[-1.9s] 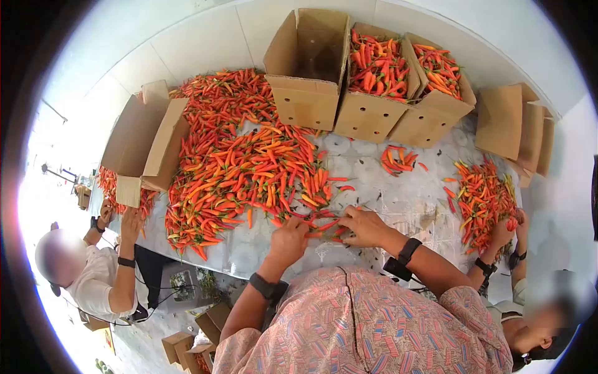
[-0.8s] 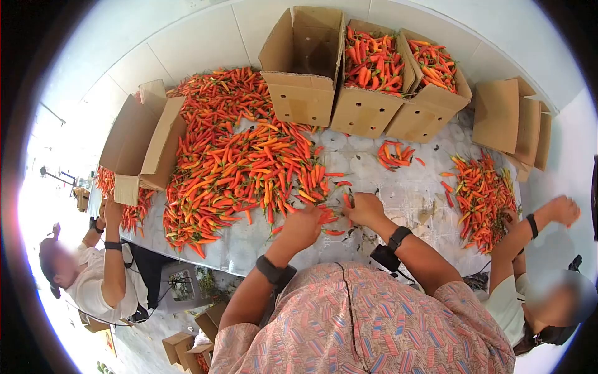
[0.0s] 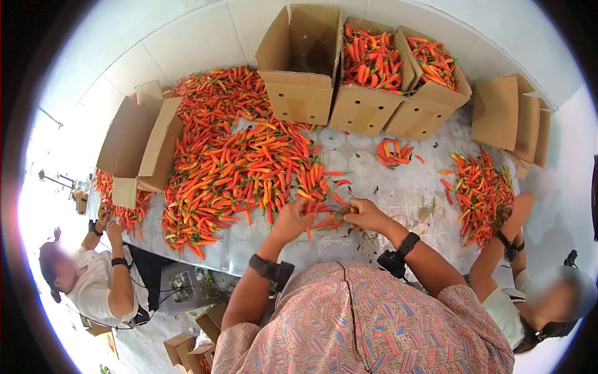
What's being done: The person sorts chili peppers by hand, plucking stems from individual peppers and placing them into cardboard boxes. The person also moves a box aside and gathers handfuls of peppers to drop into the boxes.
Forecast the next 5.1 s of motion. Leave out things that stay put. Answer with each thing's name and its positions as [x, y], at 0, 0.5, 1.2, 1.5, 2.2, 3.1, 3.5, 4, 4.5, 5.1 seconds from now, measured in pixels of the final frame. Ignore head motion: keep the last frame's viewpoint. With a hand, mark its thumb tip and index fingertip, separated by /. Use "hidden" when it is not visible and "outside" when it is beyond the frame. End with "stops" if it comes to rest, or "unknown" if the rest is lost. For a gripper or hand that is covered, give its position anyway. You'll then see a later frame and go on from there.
handful of red chili peppers: hidden hidden hidden hidden hidden [357, 183] [360, 198] [357, 207] [342, 208] [328, 198]
left hand: [314, 214]/[312, 207] [301, 213]/[307, 209] [316, 226]/[310, 220] [287, 208]/[278, 207] [292, 212]/[284, 206] [302, 210]/[302, 196] [301, 212]/[297, 205] [322, 217]/[318, 210] [330, 207]/[327, 200] [338, 205]/[325, 188]
right hand: [346, 217]/[345, 215] [328, 216]/[327, 210] [335, 234]/[333, 224] [334, 230]/[330, 224] [336, 206]/[328, 197] [355, 189]/[359, 184] [359, 205]/[365, 200] [354, 201]/[354, 205] [340, 196]/[334, 200] [332, 175]/[318, 188]

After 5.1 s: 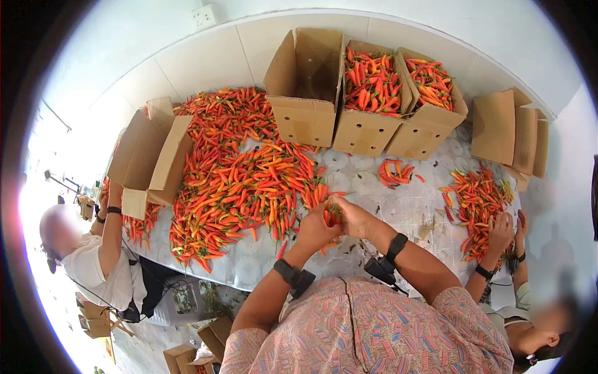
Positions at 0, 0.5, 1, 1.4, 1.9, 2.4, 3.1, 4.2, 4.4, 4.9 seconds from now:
handful of red chili peppers: [331, 217] [319, 198] [276, 92] [322, 92] [322, 92] hidden hidden hidden hidden hidden
left hand: [340, 224]/[329, 207] [329, 207]/[323, 199] [292, 83]/[285, 81] [304, 83]/[299, 76] [326, 170]/[322, 158] [313, 204]/[310, 196] [281, 219]/[282, 213] [318, 218]/[312, 213] [323, 221]/[317, 216] [336, 240]/[332, 235]
right hand: [334, 195]/[322, 208] [335, 191]/[321, 205] [354, 202]/[346, 205] [355, 203]/[346, 206] [353, 200]/[345, 204] [349, 202]/[345, 205] [337, 205]/[340, 208] [342, 219]/[337, 217] stops

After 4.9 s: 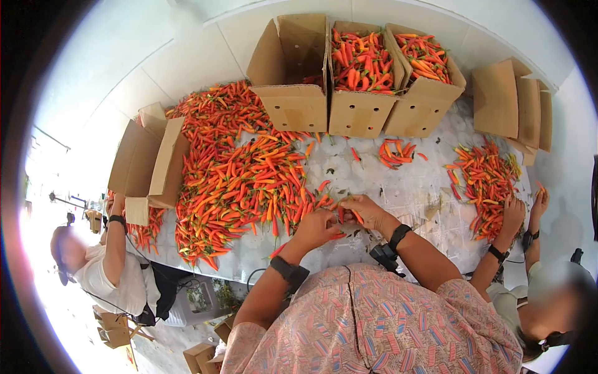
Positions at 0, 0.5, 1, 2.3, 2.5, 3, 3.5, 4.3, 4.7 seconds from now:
orange chili pepper: hidden hidden hidden [328, 201] [336, 204] [341, 205] [382, 179] hidden hidden
left hand: [338, 227]/[334, 222] [332, 226]/[326, 221] [338, 214]/[338, 208] [327, 209]/[325, 207] [338, 211]/[336, 207] [340, 206]/[328, 202] [337, 218]/[333, 213] [331, 189]/[325, 178] [337, 197]/[331, 193]
right hand: [341, 203]/[340, 206] [350, 198]/[344, 201] [342, 208]/[339, 204] [334, 195]/[335, 195] [341, 205]/[340, 204] [351, 200]/[351, 203] [388, 176]/[387, 182] [350, 192]/[347, 195] [349, 192]/[347, 195]

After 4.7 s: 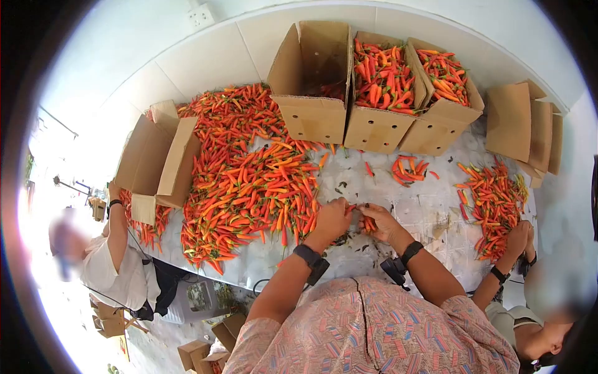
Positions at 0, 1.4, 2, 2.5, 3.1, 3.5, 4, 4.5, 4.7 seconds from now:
handful of red and orange chili peppers: [368, 223] [363, 227] [363, 228] [359, 229] [461, 206] [496, 166] [511, 170] [449, 197] [429, 205]
red chili pepper: hidden hidden hidden hidden [465, 186] [505, 131] [523, 141] hidden hidden
left hand: [348, 211]/[342, 207] [313, 223]/[310, 231] [327, 231]/[320, 225] [348, 228]/[341, 229] [338, 228]/[333, 229] [337, 230]/[331, 227] [336, 230]/[329, 229] [335, 229]/[326, 230] [331, 226]/[323, 232]
right hand: [361, 208]/[359, 210] [357, 211]/[357, 218] [356, 213]/[356, 218] [351, 221]/[350, 220] [472, 186]/[470, 189] [509, 134]/[506, 131] [525, 142]/[524, 142] [488, 181]/[488, 182] [424, 188]/[423, 189]

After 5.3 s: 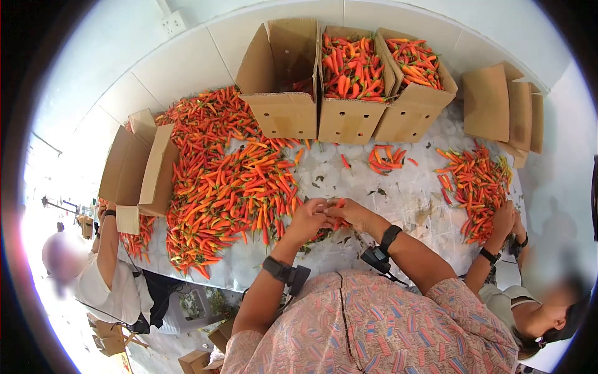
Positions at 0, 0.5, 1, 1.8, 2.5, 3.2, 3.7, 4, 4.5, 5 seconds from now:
handful of red and orange chili peppers: [337, 222] [343, 221] [342, 221] [344, 220] [343, 220] [340, 219] [330, 206] [329, 193] hidden hidden
left hand: [326, 214]/[330, 203] [317, 224]/[313, 223] [318, 221]/[313, 221] [310, 209]/[296, 198] [309, 213]/[301, 205] [317, 204]/[323, 202] [325, 194]/[337, 203] [303, 198]/[310, 195] [304, 236]/[303, 225] [298, 224]/[296, 217]
right hand: [325, 208]/[323, 212] [329, 211]/[332, 216] [330, 215]/[331, 217] [333, 212]/[332, 212] [333, 211]/[333, 212] [331, 204]/[329, 209] [318, 214]/[321, 213] [318, 193]/[321, 194] [289, 105]/[286, 103] [330, 222]/[326, 218]

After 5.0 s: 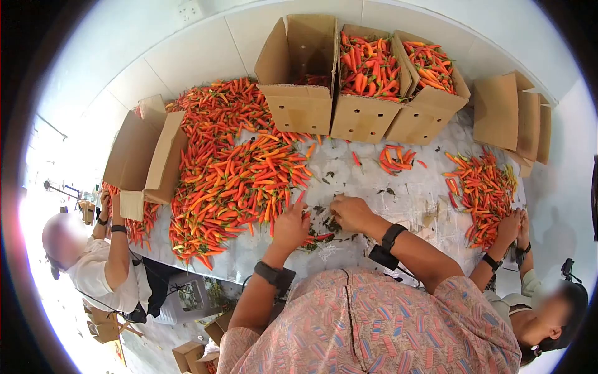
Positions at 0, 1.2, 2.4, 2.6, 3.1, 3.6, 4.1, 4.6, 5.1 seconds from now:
small bunch of red chili peppers: hidden [344, 216] [341, 223] [334, 224] [339, 224] [340, 226] [352, 209] stops
left hand: [307, 219]/[305, 211] [316, 212]/[322, 215] [311, 225]/[306, 224] [315, 217]/[311, 215] [297, 241]/[298, 235] [311, 226]/[306, 223] [292, 181]/[278, 160] [306, 192]/[306, 173] [300, 232]/[298, 227]
right hand: [339, 219]/[335, 214] [342, 201]/[339, 208] [330, 213]/[329, 217] [323, 213]/[320, 217] [328, 211]/[330, 215] [329, 215]/[328, 216] [347, 193]/[348, 199] stops

